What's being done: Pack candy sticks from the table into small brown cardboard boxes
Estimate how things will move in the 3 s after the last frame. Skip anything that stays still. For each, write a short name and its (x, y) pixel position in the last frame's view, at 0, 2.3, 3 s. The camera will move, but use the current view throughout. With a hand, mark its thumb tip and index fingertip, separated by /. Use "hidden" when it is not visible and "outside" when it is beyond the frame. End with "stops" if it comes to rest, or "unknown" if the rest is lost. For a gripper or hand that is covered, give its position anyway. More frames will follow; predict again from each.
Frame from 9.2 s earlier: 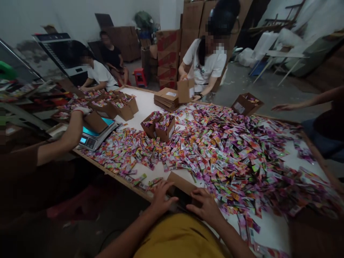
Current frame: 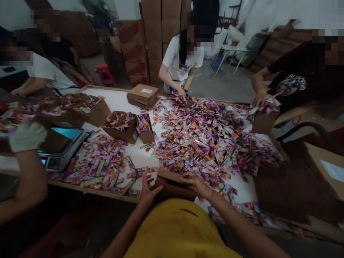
small brown cardboard box: (175, 185) (180, 170) (186, 156)
bunch of colorful candy sticks: hidden (183, 160) (193, 161)
left hand: (162, 184)/(153, 171) (175, 169)/(171, 156) (187, 162)/(189, 163)
right hand: (184, 185)/(179, 180) (188, 166)/(184, 155) (212, 142)/(216, 146)

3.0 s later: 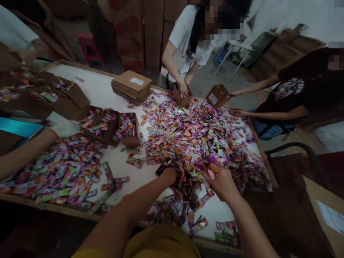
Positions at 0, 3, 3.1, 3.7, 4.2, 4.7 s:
small brown cardboard box: (172, 179) hidden hidden (59, 194) stops
small brown cardboard box: (327, 219) outside outside (175, 205) (162, 210) (161, 213)
left hand: (174, 180)/(176, 181) (330, 235)/(313, 223) (324, 233)/(311, 222) (158, 197)/(157, 189) (153, 224)/(155, 211) (150, 206)/(152, 199)
right hand: (206, 170)/(210, 175) outside outside (200, 188)/(207, 178) (174, 196)/(175, 188) (169, 210)/(168, 211)

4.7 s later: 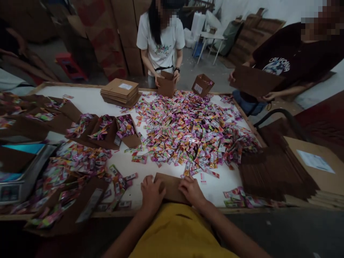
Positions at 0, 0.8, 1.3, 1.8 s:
small brown cardboard box: (172, 188) (137, 163) (171, 168) (165, 168)
left hand: (162, 187)/(162, 182) (135, 164)/(128, 162) (164, 169)/(160, 168) (163, 174)/(157, 164)
right hand: (179, 187)/(179, 189) (221, 155)/(219, 157) unknown

